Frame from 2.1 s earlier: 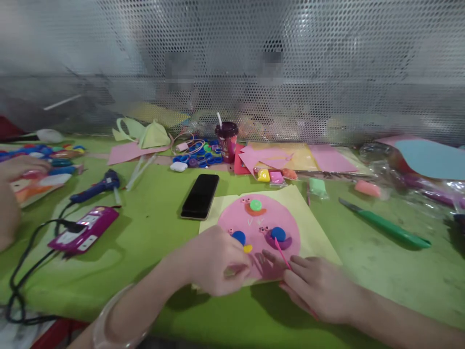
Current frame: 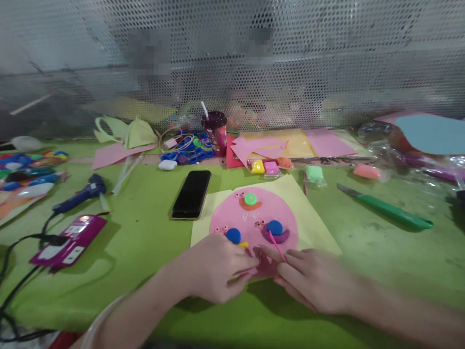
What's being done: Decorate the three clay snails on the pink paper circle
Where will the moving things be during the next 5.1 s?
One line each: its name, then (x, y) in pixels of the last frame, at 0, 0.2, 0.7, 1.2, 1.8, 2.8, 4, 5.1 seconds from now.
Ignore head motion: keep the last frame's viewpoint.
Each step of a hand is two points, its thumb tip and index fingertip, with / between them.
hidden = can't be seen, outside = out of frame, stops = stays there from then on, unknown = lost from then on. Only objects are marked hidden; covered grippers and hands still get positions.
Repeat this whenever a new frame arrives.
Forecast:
thin pink sculpting tool: (281, 254) (281, 255) (290, 260) (293, 260) (287, 272) (285, 268) (289, 264) (315, 254)
small strip of light green clay: (252, 253) (253, 254) (252, 253) (255, 255) (259, 257) (259, 255) (259, 256) (261, 251)
left hand: (248, 276)/(245, 279) (248, 275)/(248, 277) (247, 274)/(249, 277) (277, 286)/(265, 287) (245, 273)/(247, 282) (250, 268)/(246, 274) (249, 268)/(246, 272) (250, 263)/(262, 256)
right hand: (278, 274)/(287, 281) (278, 274)/(289, 282) (280, 273)/(290, 280) (282, 275)/(281, 273) (288, 275)/(283, 284) (279, 263)/(288, 287) (286, 257)/(292, 281) (296, 238)/(301, 265)

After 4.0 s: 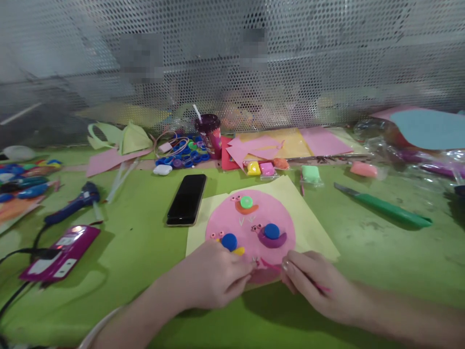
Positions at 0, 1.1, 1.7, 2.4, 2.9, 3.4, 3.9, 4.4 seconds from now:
thin pink sculpting tool: (285, 271) (308, 257) (302, 260) (276, 273) (276, 273) (311, 216) (337, 202) (337, 202)
green utility knife: (385, 207) (385, 207) (385, 207) (385, 207) (385, 207) (385, 207) (385, 194) (385, 164)
left hand: (246, 275)/(243, 278) (247, 269)/(259, 261) (243, 269)/(255, 264) (246, 275)/(242, 278) (247, 275)/(246, 275) (245, 274)/(246, 276) (245, 272)/(242, 277) (245, 274)/(241, 277)
right hand: (282, 263)/(290, 288) (292, 242)/(298, 270) (284, 250)/(290, 271) (271, 273)/(271, 285) (273, 275)/(269, 285) (299, 234)/(291, 235) unknown

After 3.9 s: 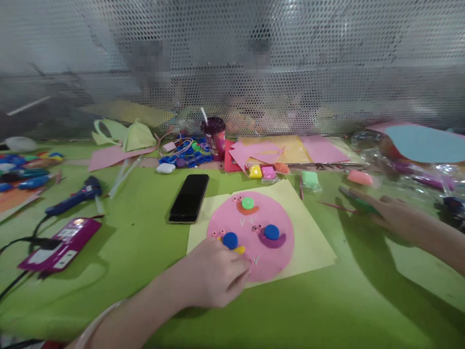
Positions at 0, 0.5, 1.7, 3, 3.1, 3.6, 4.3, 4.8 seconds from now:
green utility knife: (378, 200) (372, 171) hidden (252, 212) stops

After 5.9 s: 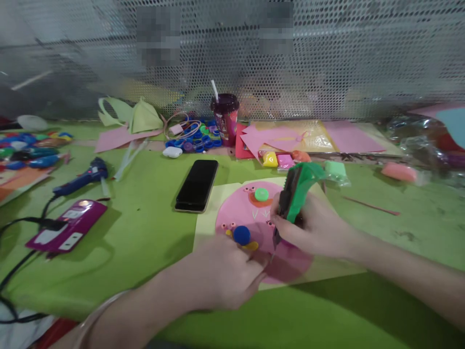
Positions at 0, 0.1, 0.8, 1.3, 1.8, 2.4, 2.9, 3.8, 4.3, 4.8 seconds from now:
green utility knife: (294, 199) (293, 205) (367, 244) (353, 236) (349, 235) (345, 233) (356, 233) (358, 240) stops
left hand: (260, 271)/(255, 268) (260, 271)/(259, 263) (264, 269)/(260, 263) (262, 270)/(258, 267) (261, 274)/(256, 272) (263, 271)/(262, 265) (262, 266)/(264, 258) (263, 263)/(265, 256) (264, 266)/(257, 263) (264, 265)/(259, 260)
right hand: (272, 217)/(285, 228) (269, 224)/(294, 232) (299, 244)/(305, 249) (298, 239)/(301, 246) (295, 239)/(300, 244) (295, 236)/(300, 243) (298, 237)/(303, 242) (298, 239)/(301, 246) stops

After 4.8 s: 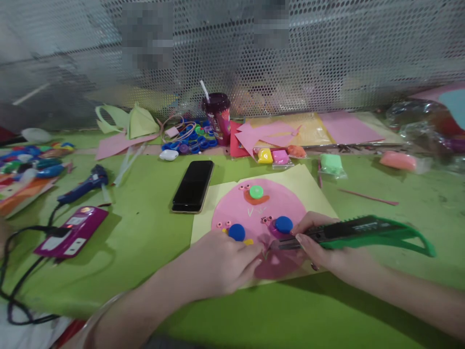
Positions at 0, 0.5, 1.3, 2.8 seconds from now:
left hand: (259, 261)/(256, 257) (260, 261)/(256, 259) (259, 262)/(256, 259) (260, 270)/(247, 274)

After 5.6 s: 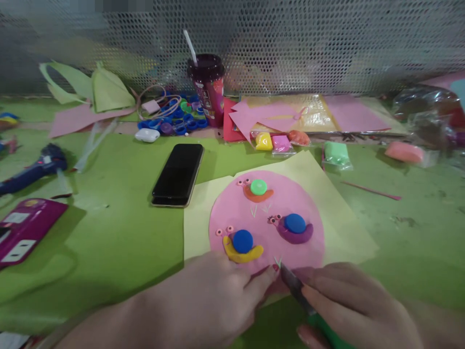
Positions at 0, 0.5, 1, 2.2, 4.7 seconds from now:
green utility knife: (320, 318) (320, 320) (320, 320) (321, 326) (405, 175)
left hand: (258, 304)/(275, 272) (257, 304)/(274, 269) (256, 300)/(274, 272) (256, 301)/(274, 271) (274, 175)/(266, 158)
right hand: (299, 315)/(295, 308) (302, 309)/(301, 301) (298, 309)/(300, 300) (300, 308)/(297, 300) (436, 134)/(423, 129)

